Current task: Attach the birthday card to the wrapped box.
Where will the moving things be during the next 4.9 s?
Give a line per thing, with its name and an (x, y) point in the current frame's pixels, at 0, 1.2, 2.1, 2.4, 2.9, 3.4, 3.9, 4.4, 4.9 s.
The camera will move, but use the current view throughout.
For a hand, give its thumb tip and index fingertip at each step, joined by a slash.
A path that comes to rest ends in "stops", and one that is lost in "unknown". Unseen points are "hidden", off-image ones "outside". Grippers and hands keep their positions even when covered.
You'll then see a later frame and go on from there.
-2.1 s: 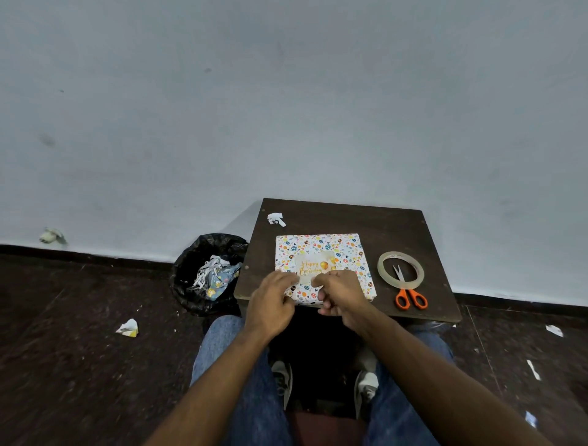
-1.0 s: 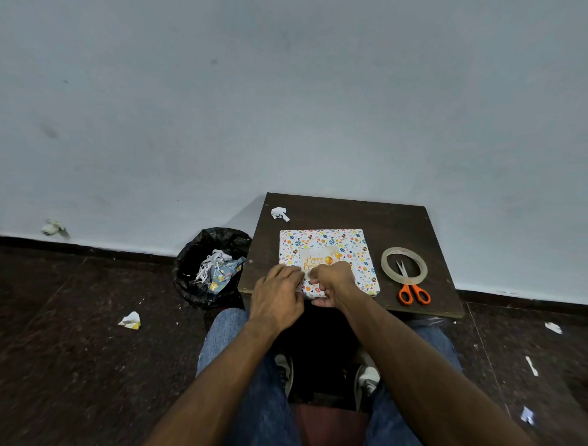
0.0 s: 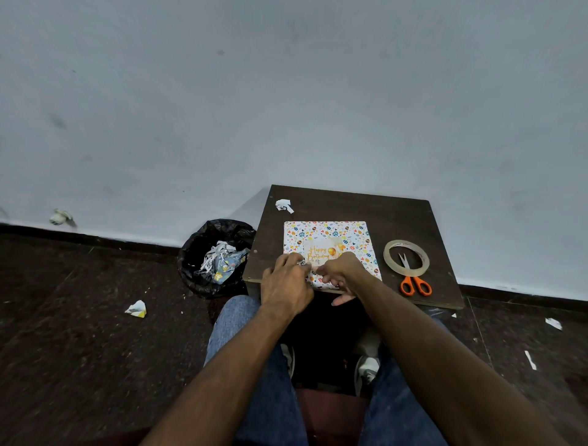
roll of clear tape: (406, 257) (406, 257) (404, 254) (379, 236) (363, 238) (364, 242) (355, 251) (351, 251) (356, 260)
left hand: (304, 281)/(310, 263) (312, 258)/(314, 241) (314, 258)/(318, 249) (352, 239)/(354, 235) (344, 235)/(348, 236) (344, 242)/(349, 244) (338, 240)/(340, 247) (351, 224)/(347, 229) (350, 236)/(355, 227)
right hand: (314, 271)/(323, 282) (331, 260)/(327, 239) (402, 273)/(401, 273) (373, 254)/(375, 251) (355, 256)/(358, 254) (353, 260)/(357, 259) (347, 264)/(354, 270) (345, 255)/(347, 237) (349, 253)/(348, 235)

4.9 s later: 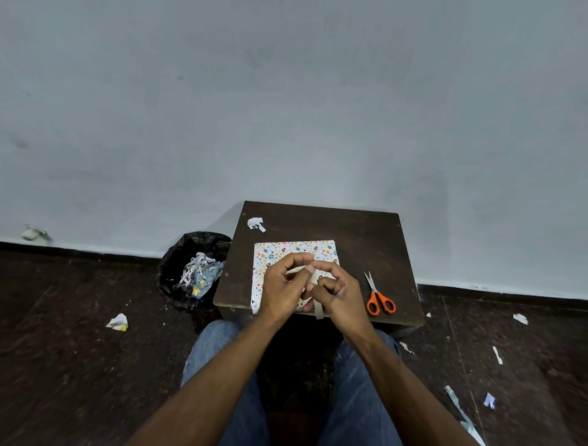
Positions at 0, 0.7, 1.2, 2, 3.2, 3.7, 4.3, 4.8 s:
roll of clear tape: (315, 292) (314, 295) (319, 294) (317, 292) (310, 294) (310, 297) (314, 304) (314, 305)
orange-handled scissors: (377, 295) (377, 295) (377, 295) (377, 295) (357, 269) (339, 278) (338, 285) (371, 288)
left hand: (310, 268)/(314, 260) (309, 270)/(309, 265) (312, 269)/(314, 268) (315, 276)/(315, 243) (305, 265)/(310, 242) (308, 269)/(317, 247) (313, 274)/(322, 252) (310, 277)/(315, 249)
right hand: (308, 286)/(308, 267) (304, 287)/(304, 270) (309, 277)/(311, 265) (320, 290)/(321, 264) (359, 281)/(364, 287) (342, 293)/(364, 281) (341, 295)/(366, 289) (369, 300)/(394, 306)

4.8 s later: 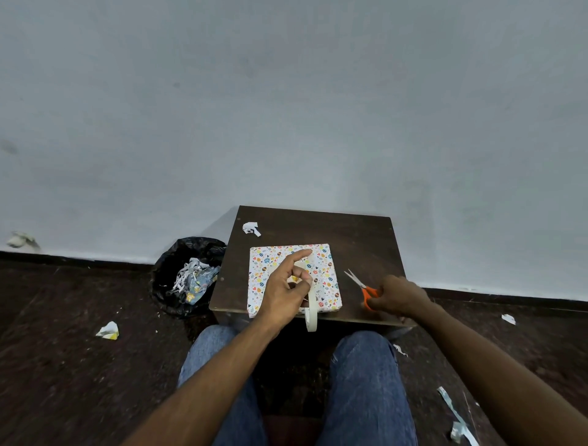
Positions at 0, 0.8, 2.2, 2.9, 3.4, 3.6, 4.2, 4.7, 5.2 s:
roll of clear tape: (311, 306) (327, 284) (363, 268) (373, 264) stops
short strip of clear tape: (311, 259) (305, 238) (297, 258) (299, 265) stops
left hand: (307, 280)/(311, 251) (315, 278)/(300, 232) (299, 281)/(295, 253) (299, 290)/(300, 260) (298, 292)/(298, 262) (290, 290)/(291, 256) (297, 305)/(293, 273) stops
right hand: (364, 302)/(388, 307) (316, 292)/(326, 300) (353, 283)/(363, 286) (363, 265)/(364, 270) (301, 266)/(302, 274) (302, 269)/(304, 276) (303, 269)/(303, 270) (301, 267)/(301, 268) (299, 265)/(303, 269)

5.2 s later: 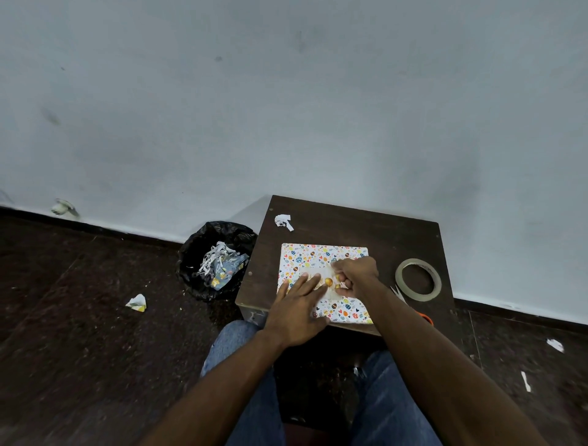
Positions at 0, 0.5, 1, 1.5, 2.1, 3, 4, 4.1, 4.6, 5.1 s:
roll of clear tape: (418, 280) (418, 280) (418, 280) (418, 280) (418, 280) (385, 265) (345, 286) (342, 294) (339, 307) (341, 311)
left hand: (329, 315)/(326, 279) (328, 315)/(326, 279) (328, 315)/(326, 279) (328, 315)/(326, 279) (328, 314)/(325, 279) (330, 303)/(326, 282) (329, 273)/(327, 280) (335, 273)/(332, 279) (326, 274)/(330, 256) (333, 279)/(337, 281)
right hand: (332, 267)/(337, 274) (331, 263)/(342, 276) (335, 271)/(348, 275) (340, 275)/(333, 257) (357, 287)/(352, 287) (384, 279)/(384, 276) (343, 297)/(343, 295) (347, 294)/(349, 281) (339, 298)/(333, 283) (338, 298)/(331, 285)

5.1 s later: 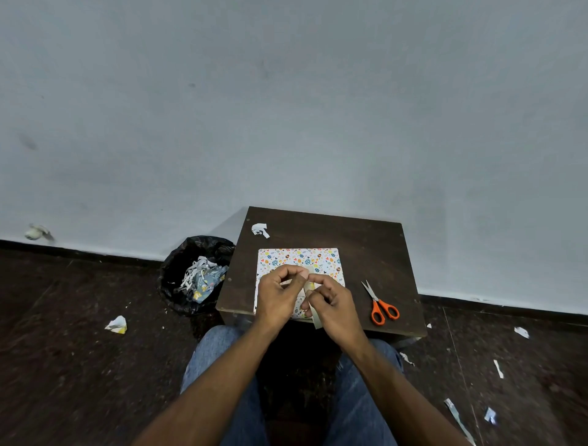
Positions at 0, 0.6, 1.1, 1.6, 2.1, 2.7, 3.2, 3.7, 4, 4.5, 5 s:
roll of clear tape: (312, 303) (315, 293) (316, 289) (317, 292) (312, 297) (309, 298) (309, 300) (310, 303) (312, 307) stops
orange-handled scissors: (379, 304) (379, 304) (379, 304) (379, 304) (372, 296) (375, 306) (354, 281) (338, 290) (335, 290) (338, 294) (363, 295)
left hand: (303, 274)/(307, 276) (308, 272)/(311, 275) (310, 273)/(311, 264) (317, 281)/(315, 253) (311, 276)/(310, 251) (305, 274)/(310, 252) (306, 275)/(311, 253) (307, 277)/(316, 255) (313, 279)/(319, 258) stops
right hand: (309, 291)/(302, 280) (308, 279)/(312, 274) (313, 284)/(314, 272) (315, 289)/(318, 268) (371, 299)/(370, 300) (372, 316)/(385, 325) (356, 291)/(362, 297) (340, 305)/(360, 297) (339, 302)/(358, 297) (338, 307)/(364, 303) (358, 306)/(389, 311)

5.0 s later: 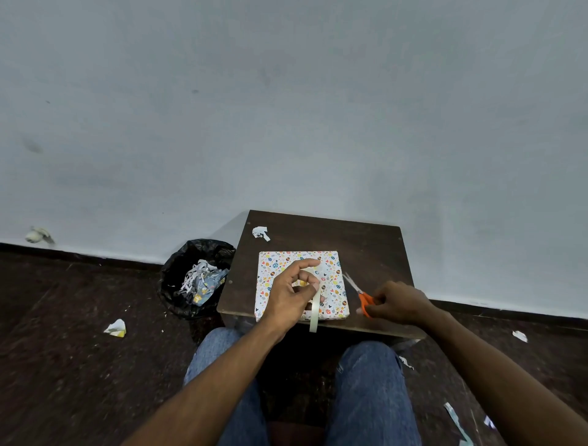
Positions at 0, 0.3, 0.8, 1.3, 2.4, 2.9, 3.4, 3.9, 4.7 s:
roll of clear tape: (315, 309) (318, 310) (327, 294) (335, 278) (330, 273) (365, 266) (363, 272) stops
orange-handled scissors: (363, 296) (379, 305) stops
short strip of clear tape: (320, 267) (321, 263) (322, 253) (306, 246) (303, 247) (298, 260) (297, 263) (300, 277) (283, 275)
left hand: (315, 284)/(322, 263) (319, 287)/(322, 258) (316, 290)/(320, 250) (317, 284)/(304, 243) (318, 277)/(297, 243) (307, 284)/(296, 256) (299, 289)/(295, 259) (285, 289)/(280, 260) (286, 308)/(284, 285)
right hand: (358, 308)/(388, 312) (378, 314)/(396, 322) (355, 294)/(354, 297) (315, 289)/(332, 299) (316, 293)/(330, 298) (355, 277)/(362, 276) (316, 253)/(315, 258) (304, 276)/(302, 280) (284, 277)/(286, 277)

